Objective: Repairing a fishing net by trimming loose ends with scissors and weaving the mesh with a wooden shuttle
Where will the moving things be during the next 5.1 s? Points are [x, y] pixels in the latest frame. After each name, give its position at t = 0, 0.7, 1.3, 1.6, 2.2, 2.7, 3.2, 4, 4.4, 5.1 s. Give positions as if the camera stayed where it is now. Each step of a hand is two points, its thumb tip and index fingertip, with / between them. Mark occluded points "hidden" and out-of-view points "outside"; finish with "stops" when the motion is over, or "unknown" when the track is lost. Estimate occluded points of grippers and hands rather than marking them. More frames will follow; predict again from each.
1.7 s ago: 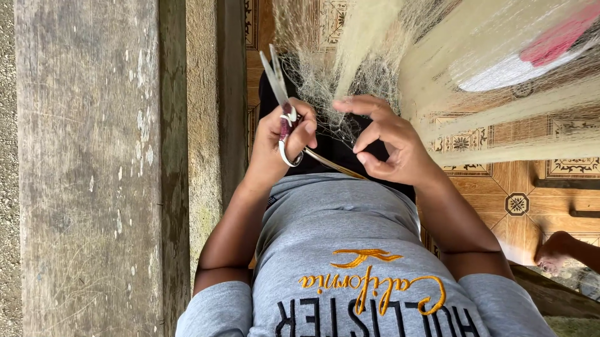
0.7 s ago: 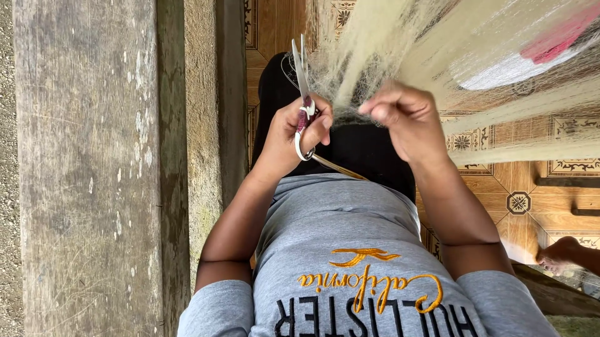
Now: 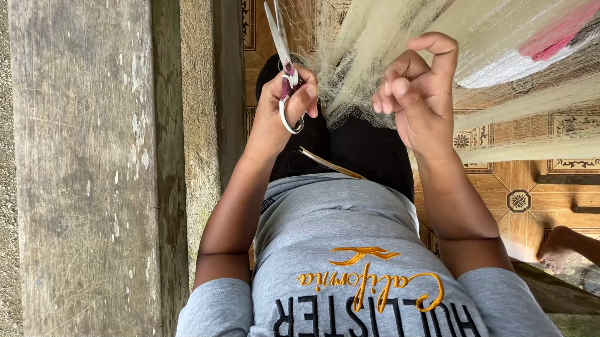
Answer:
scissors with purple and white handles: [288, 71] [286, 73] [288, 79] [298, 84] [302, 98] [303, 114] [285, 98] [284, 105] [291, 107] [341, 179]
left hand: [316, 86]/[313, 95] [316, 90]/[313, 100] [316, 93]/[315, 102] [326, 99]/[325, 108] [328, 108]/[327, 113] [336, 129]/[331, 109] [323, 112]/[321, 115] [319, 119]/[317, 124] [327, 120]/[324, 122] [344, 185]/[335, 171]
right hand: [394, 83]/[414, 52] [388, 92]/[368, 89] [364, 116]/[360, 105] [366, 123]/[366, 109] [364, 121]/[366, 115] [365, 130]/[366, 119] [353, 121]/[354, 113] [353, 121]/[349, 107] [355, 132]/[354, 122] [376, 147]/[379, 144]

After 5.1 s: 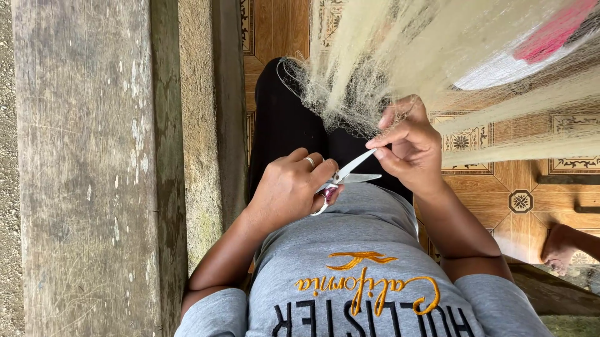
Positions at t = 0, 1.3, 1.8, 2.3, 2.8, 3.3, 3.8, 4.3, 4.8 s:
scissors with purple and white handles: [337, 180] [342, 174] [323, 154] [286, 100] [277, 102] [296, 104] [287, 99] [311, 120] [281, 101]
pale nylon fishing net: [417, 61] [425, 58] [420, 60] [399, 64] [386, 63] [394, 60] [396, 61] [399, 58] [400, 48]
left hand: [340, 186]/[331, 172] [346, 181]/[334, 172] [350, 176]/[342, 138] [317, 114]/[314, 114] [308, 115]/[304, 123] [327, 114]/[323, 120] [318, 106]/[311, 93] [344, 129]/[324, 104] [315, 109]/[310, 108]
right hand: [371, 148]/[374, 145] [374, 160]/[374, 156] [370, 151]/[371, 142] [358, 124]/[372, 95] [359, 122]/[379, 106] [345, 123]/[347, 113] [364, 113]/[363, 109] [361, 116]/[362, 112] [380, 87]/[380, 104]

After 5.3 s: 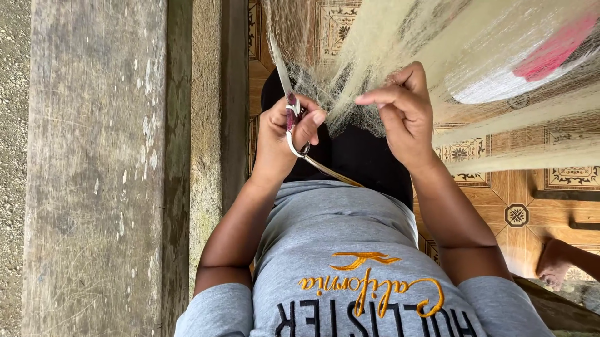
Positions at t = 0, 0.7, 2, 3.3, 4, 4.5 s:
scissors with purple and white handles: [291, 99] [297, 101] [312, 133] [291, 137] stops
left hand: [323, 112]/[321, 114] [331, 115]/[327, 117] [338, 132]/[334, 118] [322, 137]/[319, 138] [325, 138]/[324, 139] [326, 138]/[325, 138]
right hand: [380, 96]/[362, 103] [370, 112]/[374, 106] [368, 121]/[368, 118] [367, 130]/[355, 138] [344, 138]/[342, 128] [344, 142]/[345, 131]

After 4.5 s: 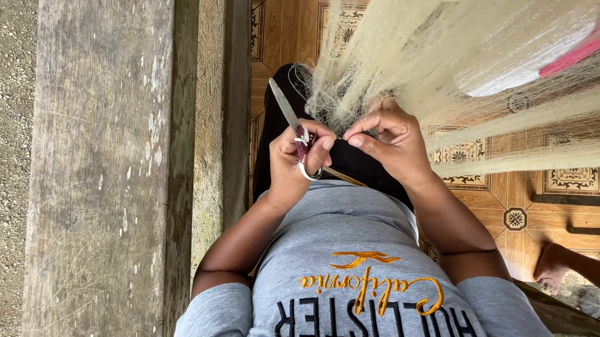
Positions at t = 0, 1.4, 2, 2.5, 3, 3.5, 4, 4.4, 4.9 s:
scissors with purple and white handles: [299, 132] [312, 139] [312, 154] [328, 159] [324, 162] [321, 175] [296, 155] [305, 132] [321, 147]
left hand: [331, 137]/[330, 136] [342, 144]/[338, 147] [335, 145]/[325, 137] [353, 155]/[346, 143] [349, 151]/[345, 147] [342, 156]/[338, 161] [330, 154]/[328, 153] [342, 138]/[337, 137] [351, 143]/[336, 125]
right hand: [349, 141]/[350, 130] [359, 137]/[351, 134] [356, 146]/[357, 137] [356, 149]/[354, 145] [366, 137]/[366, 125] [414, 191]/[426, 181] [349, 148]/[335, 126] [348, 143]/[342, 135] [364, 126]/[359, 126]

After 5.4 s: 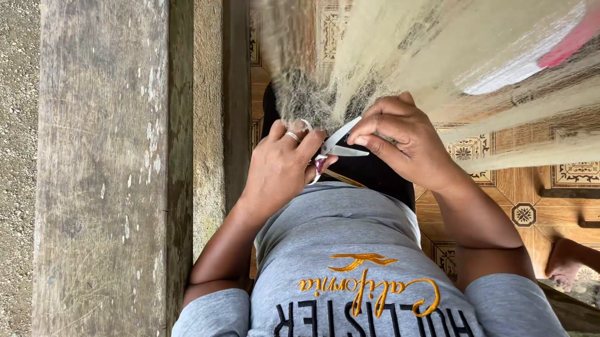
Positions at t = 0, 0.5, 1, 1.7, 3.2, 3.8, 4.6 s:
scissors with purple and white handles: [326, 149] [333, 148] [328, 148] [323, 149] [322, 148] [334, 170] [310, 187]
wooden netting shuttle: [341, 177] [341, 177] [341, 177] [341, 177] [341, 177] [341, 177] [324, 171]
pale nylon fishing net: [411, 62] [414, 60] [421, 59] [421, 54] [420, 55] [417, 56] [408, 72]
left hand: [331, 155]/[322, 135] [327, 153]/[326, 136] [321, 150]/[317, 141] [315, 152]/[309, 150] [318, 148]/[307, 146] [333, 178]/[328, 152] [296, 191]/[296, 192]
right hand: [354, 139]/[352, 141] [355, 143]/[355, 140] [363, 141]/[357, 139] [361, 140]/[359, 140] [358, 142]/[362, 142] [359, 124]/[354, 122] [338, 174]/[339, 172]

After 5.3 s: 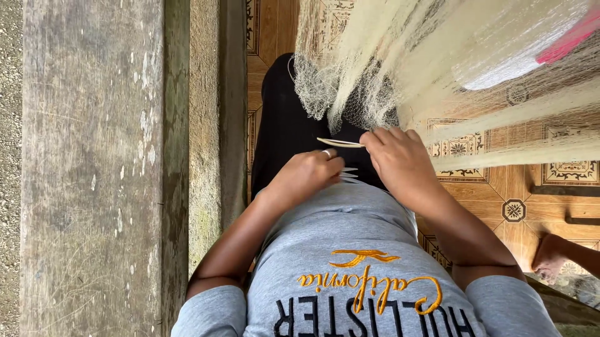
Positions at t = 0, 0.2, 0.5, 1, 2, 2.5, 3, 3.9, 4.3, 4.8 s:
scissors with purple and white handles: [341, 174] [323, 167] stops
wooden netting shuttle: [347, 143] [353, 163] [339, 174] [288, 92] [293, 113] [266, 104] [270, 96] [249, 78] [255, 76] [238, 72]
pale nylon fishing net: [414, 62] [414, 62] [414, 62] [414, 62] [421, 59] [414, 56] [422, 60] [430, 64] stops
left hand: [336, 177]/[336, 168] [350, 170]/[352, 142] [341, 161]/[328, 156] [328, 105]/[292, 70] [338, 121]/[336, 118] [321, 112]/[319, 108] [325, 111]/[324, 108] [301, 95]/[294, 100] [298, 94]/[297, 100] [285, 84]/[286, 90]
right hand: [370, 153]/[366, 146] [370, 164]/[366, 159] [404, 143]/[414, 132] [365, 123]/[351, 96] [377, 114]/[382, 103] [398, 100]/[391, 101] [440, 112]/[440, 103] [459, 108]/[469, 93] [431, 117]/[466, 124] [381, 114]/[388, 98]

